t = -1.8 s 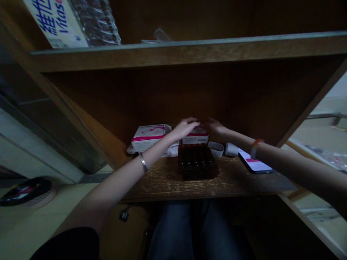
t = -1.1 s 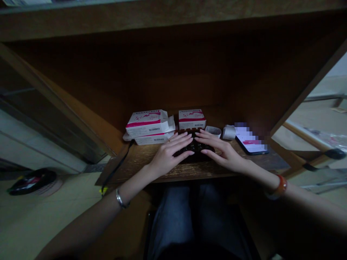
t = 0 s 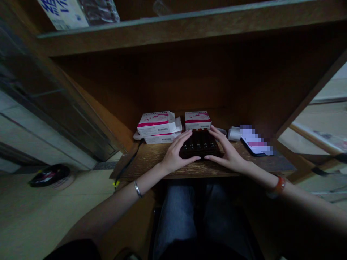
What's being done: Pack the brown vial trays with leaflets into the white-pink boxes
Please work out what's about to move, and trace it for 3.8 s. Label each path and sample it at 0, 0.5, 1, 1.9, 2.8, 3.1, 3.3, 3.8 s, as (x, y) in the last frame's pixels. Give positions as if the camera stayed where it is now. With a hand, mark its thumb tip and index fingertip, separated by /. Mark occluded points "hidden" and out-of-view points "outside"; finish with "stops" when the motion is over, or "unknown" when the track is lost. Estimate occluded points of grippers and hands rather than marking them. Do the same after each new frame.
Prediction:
stack of brown vial trays: (200, 142) (199, 140) (198, 143) (196, 138) (201, 126) (202, 127) (202, 129) (200, 134)
left hand: (199, 159)/(193, 133) (199, 158)/(185, 126) (196, 160)/(186, 128) (197, 150)/(189, 133) (203, 160)/(181, 102) (200, 137)/(190, 121) (201, 138)/(192, 123) (201, 147)/(192, 129)
right hand: (206, 158)/(208, 131) (204, 157)/(209, 128) (205, 155)/(208, 129) (210, 146)/(210, 131) (206, 134)/(207, 120) (207, 136)/(208, 116) (207, 137)/(209, 116) (205, 145)/(207, 125)

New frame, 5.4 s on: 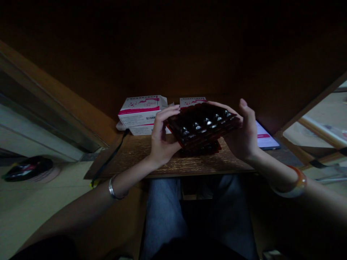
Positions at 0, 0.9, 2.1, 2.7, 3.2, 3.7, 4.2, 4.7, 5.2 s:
stack of brown vial trays: (202, 124) (198, 122) (211, 119) (202, 120) (203, 118) (204, 119) (200, 120) (195, 120) (186, 121)
left hand: (194, 144)/(180, 113) (186, 104)/(191, 110) (191, 120)/(193, 97) (198, 124)/(185, 102) (199, 126)/(186, 103) (208, 133)/(196, 112) (203, 129)/(195, 121) (197, 124)/(189, 116) (184, 121)/(182, 119)
right hand: (238, 102)/(209, 108) (208, 130)/(211, 103) (225, 100)/(213, 111) (212, 116)/(209, 103) (202, 134)/(214, 91) (203, 130)/(209, 100) (199, 137)/(203, 111) (231, 122)/(224, 118) (233, 113)/(228, 116)

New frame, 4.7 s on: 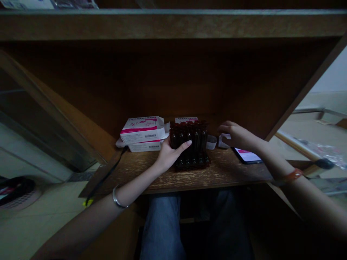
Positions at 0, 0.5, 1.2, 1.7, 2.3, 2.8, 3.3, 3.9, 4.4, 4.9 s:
stack of brown vial trays: (189, 138) (181, 139) (180, 137) (182, 139) (181, 138) (190, 140) (192, 140) (191, 139) (198, 129) (204, 120)
folded white leaflet: (211, 142) (211, 135) (216, 131) (208, 125) (204, 141) (202, 146) (205, 145) (201, 149) (208, 136) (214, 128)
left hand: (191, 141)/(184, 135) (179, 139)/(178, 137) (176, 139)/(176, 136) (177, 141)/(177, 139) (179, 139)/(178, 136) (190, 145)/(184, 137) (194, 148)/(183, 136) (192, 144)/(183, 135) (191, 135)/(181, 114) (159, 138)/(162, 118)
right hand: (221, 139)/(215, 135) (222, 131)/(218, 134) (215, 124)/(216, 126) (213, 128)/(219, 130) (204, 136)/(203, 140) (193, 155)/(191, 141) (194, 150)/(193, 136) (190, 155)/(189, 138) (195, 139)/(196, 131) (201, 129)/(200, 126)

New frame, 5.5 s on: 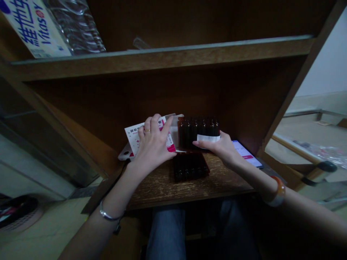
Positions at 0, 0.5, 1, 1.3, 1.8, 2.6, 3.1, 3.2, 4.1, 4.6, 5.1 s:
stack of brown vial trays: (198, 132) (194, 141) (194, 141) (194, 140) (193, 142) (194, 141) (192, 139) (193, 138) (190, 139) hidden hidden
folded white leaflet: (208, 139) (203, 146) (204, 145) (204, 146) (200, 150) (200, 152) (196, 153) (196, 154) hidden hidden hidden
white-pink medicine box: (150, 137) (153, 145) (153, 148) (153, 148) (160, 152) (160, 153) (159, 152) (161, 153) (161, 147) (163, 149) (158, 149)
left hand: (178, 150)/(173, 118) (177, 154)/(177, 127) (180, 158)/(177, 127) (179, 159)/(177, 127) (188, 163)/(187, 131) (187, 165)/(191, 146) (187, 161)/(195, 139) (188, 163)/(199, 140) (185, 158)/(198, 140) (187, 160)/(199, 142) (186, 157)/(190, 133)
right hand: (193, 143)/(200, 135) (189, 152)/(196, 139) (190, 151)/(196, 141) (189, 149)/(195, 142) (187, 157)/(189, 145) (191, 152)/(192, 138) (189, 159)/(191, 145) (188, 161)/(191, 145) (189, 160)/(190, 152) (192, 158)/(190, 149) (192, 158)/(206, 119)

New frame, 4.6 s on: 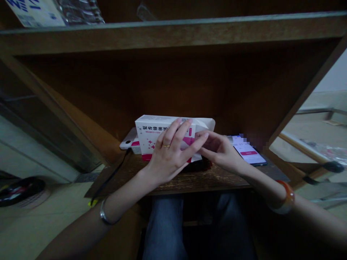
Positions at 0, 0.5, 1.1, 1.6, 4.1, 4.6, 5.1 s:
white-pink medicine box: (165, 139) (161, 138) (170, 144) (177, 152) (189, 121) stops
left hand: (189, 152)/(204, 133) (188, 149)/(195, 124) (195, 157)/(202, 139) (202, 167)/(207, 136) (191, 116)/(194, 117) (188, 119)/(193, 122) (190, 131)/(184, 119)
right hand: (195, 150)/(193, 141) (194, 150)/(213, 110) (201, 152)/(203, 125) (201, 165)/(208, 133) (195, 118)/(192, 117) (195, 118)/(189, 119) (201, 121)/(204, 110)

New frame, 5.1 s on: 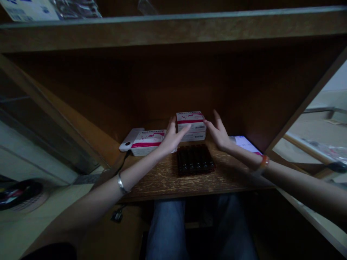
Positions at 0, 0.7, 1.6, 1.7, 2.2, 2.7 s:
stack of brown vial trays: (195, 159) (196, 161) (198, 155) (197, 156) (200, 161) (197, 148)
left hand: (192, 132)/(186, 120) (193, 180)/(186, 147) (192, 169)/(190, 159) (192, 169)/(189, 160) (188, 173)/(179, 140) (195, 157)/(189, 145)
right hand: (203, 121)/(206, 110) (203, 178)/(198, 145) (202, 164)/(200, 149) (202, 168)/(200, 149) (208, 154)/(204, 148) (220, 145)/(216, 157)

